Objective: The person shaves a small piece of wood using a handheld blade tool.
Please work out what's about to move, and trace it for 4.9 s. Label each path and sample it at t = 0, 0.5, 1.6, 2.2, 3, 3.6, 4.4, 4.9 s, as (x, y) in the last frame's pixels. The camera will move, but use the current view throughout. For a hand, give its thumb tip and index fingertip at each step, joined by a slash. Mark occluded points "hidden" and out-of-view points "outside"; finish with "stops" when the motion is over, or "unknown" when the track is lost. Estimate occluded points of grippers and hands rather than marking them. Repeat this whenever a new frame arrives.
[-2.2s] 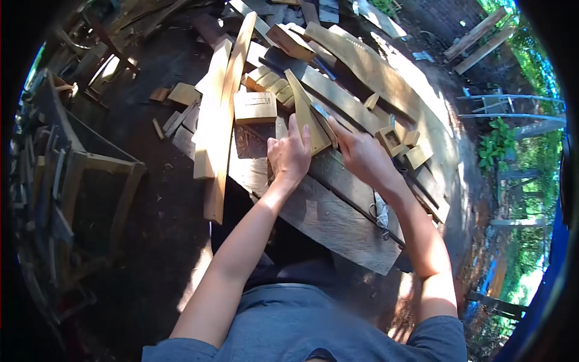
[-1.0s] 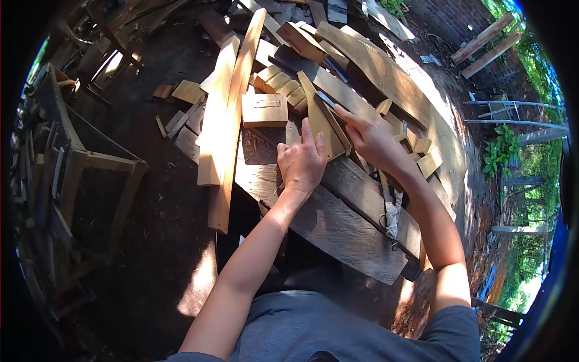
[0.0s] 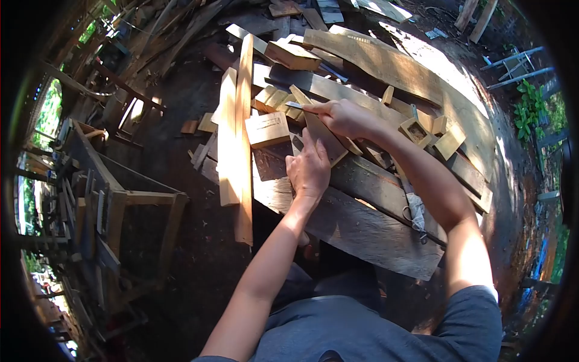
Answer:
chisel with brown wooden handle: (303, 108) (315, 98) (312, 97) (320, 100) (326, 106) (314, 103) (302, 93) (297, 89)
right hand: (327, 115)/(306, 108) (337, 112)/(319, 101) (331, 113)/(317, 99) (341, 113)/(320, 99) (347, 125)/(329, 105) (339, 123)/(319, 101) (321, 107)/(306, 93) (316, 104)/(299, 88)

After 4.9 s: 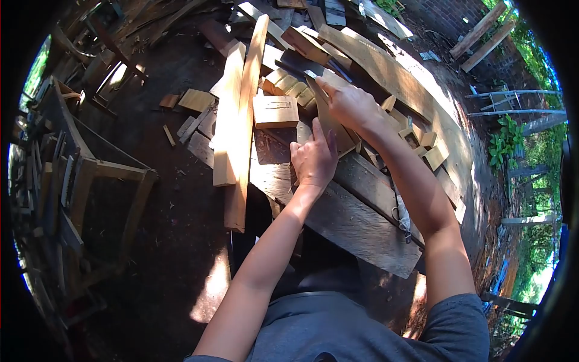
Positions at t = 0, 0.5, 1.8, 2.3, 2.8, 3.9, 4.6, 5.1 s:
chisel with brown wooden handle: (317, 79) (321, 85) (373, 157) (378, 162) (377, 155) (369, 146) (390, 167) (379, 160)
right hand: (333, 97)/(318, 78) (339, 105)/(322, 84) (387, 181)/(378, 156) (385, 189)/(385, 159) (387, 174)/(382, 148) (385, 172)/(375, 148) (402, 194)/(395, 169) (393, 188)/(385, 160)

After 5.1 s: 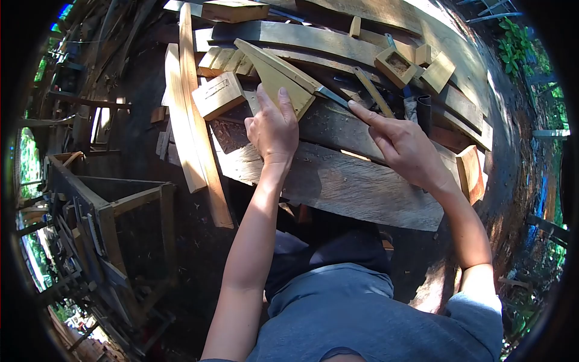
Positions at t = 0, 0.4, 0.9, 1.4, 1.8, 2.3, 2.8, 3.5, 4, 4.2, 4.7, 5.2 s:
chisel with brown wooden handle: (346, 104) (344, 101) (350, 100) (337, 95) (328, 89) (342, 100) (334, 96) (354, 110) (338, 93) (345, 97) (361, 101) (345, 105)
right hand: (378, 135)/(354, 102) (380, 131)/(353, 95) (384, 132)/(360, 101) (371, 122)/(344, 93) (362, 116)/(337, 86) (373, 127)/(348, 99) (371, 121)/(341, 91) (383, 133)/(360, 106) (374, 116)/(347, 92) (380, 118)/(352, 98) (390, 128)/(370, 98) (378, 135)/(352, 100)

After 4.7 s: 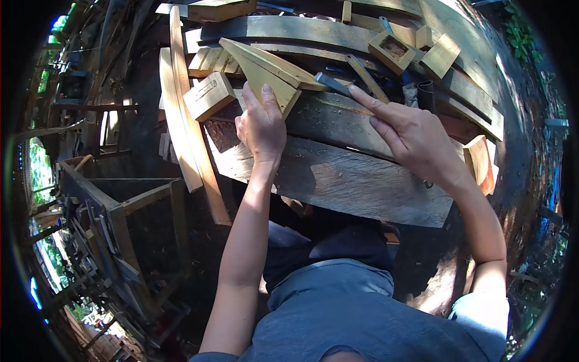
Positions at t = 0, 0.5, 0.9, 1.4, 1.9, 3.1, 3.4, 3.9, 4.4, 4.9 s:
triangular wooden piece: (268, 74) (265, 73) (263, 73) (263, 74) (264, 74) (259, 76) stops
chisel with brown wooden handle: (347, 92) (327, 99) (311, 91) (329, 110) (311, 93) (282, 107) (273, 96) (272, 105) (250, 75) (345, 115)
right hand: (382, 121)/(356, 88) (367, 128)/(334, 93) (354, 120)/(323, 88) (347, 147)/(338, 110) (352, 123)/(323, 88) (331, 135)/(306, 95) (323, 127)/(298, 86) (323, 135)/(296, 98) (295, 102)/(269, 70) (369, 139)/(359, 107)

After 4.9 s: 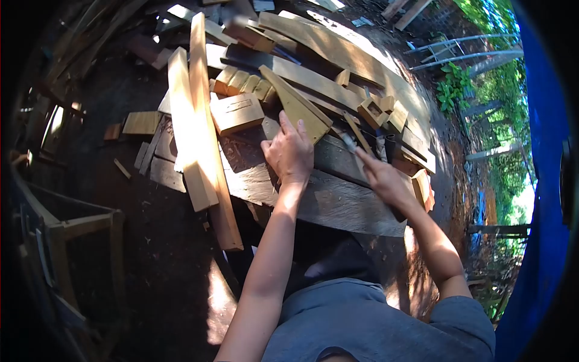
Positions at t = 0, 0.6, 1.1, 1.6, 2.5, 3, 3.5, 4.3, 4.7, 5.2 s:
chisel with brown wooden handle: (356, 151) (344, 179) stops
long blade tool with cloth-wrapped handle: hidden (370, 155) (370, 157) (340, 132) (299, 99) (289, 84) (279, 85) (315, 113) (276, 78) (264, 70)
right hand: (366, 169)/(359, 148) (380, 181)/(382, 161) (377, 175)/(376, 157) (370, 156)/(360, 138) (321, 112)/(309, 100) (312, 99)/(299, 88) (303, 98)/(292, 90) (335, 130)/(320, 117) (292, 88)/(280, 81) (281, 82)/(271, 74)

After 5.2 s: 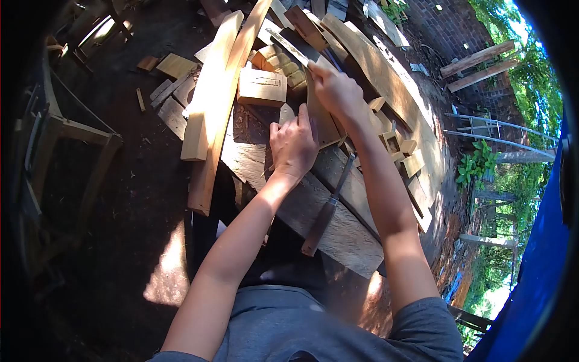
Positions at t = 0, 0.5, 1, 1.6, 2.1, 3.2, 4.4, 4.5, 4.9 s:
long blade tool with cloth-wrapped handle: (307, 62) (322, 91) (359, 142) (328, 101) (327, 99) (325, 95) (385, 151) (386, 178) (402, 210)
left hand: (311, 120)/(302, 106) (311, 119)/(303, 107) (311, 119)/(303, 108) (312, 121)/(304, 107) (312, 121)/(305, 110) (312, 119)/(304, 107) (318, 115)/(306, 104) (326, 112)/(305, 103) (325, 100)/(310, 92)
right hand: (316, 77)/(311, 67) (335, 108)/(329, 92) (363, 167)/(360, 142) (341, 119)/(334, 102) (337, 117)/(331, 101) (338, 113)/(332, 99) (388, 168)/(389, 155) (385, 193)/(389, 182) (388, 220)/(403, 201)

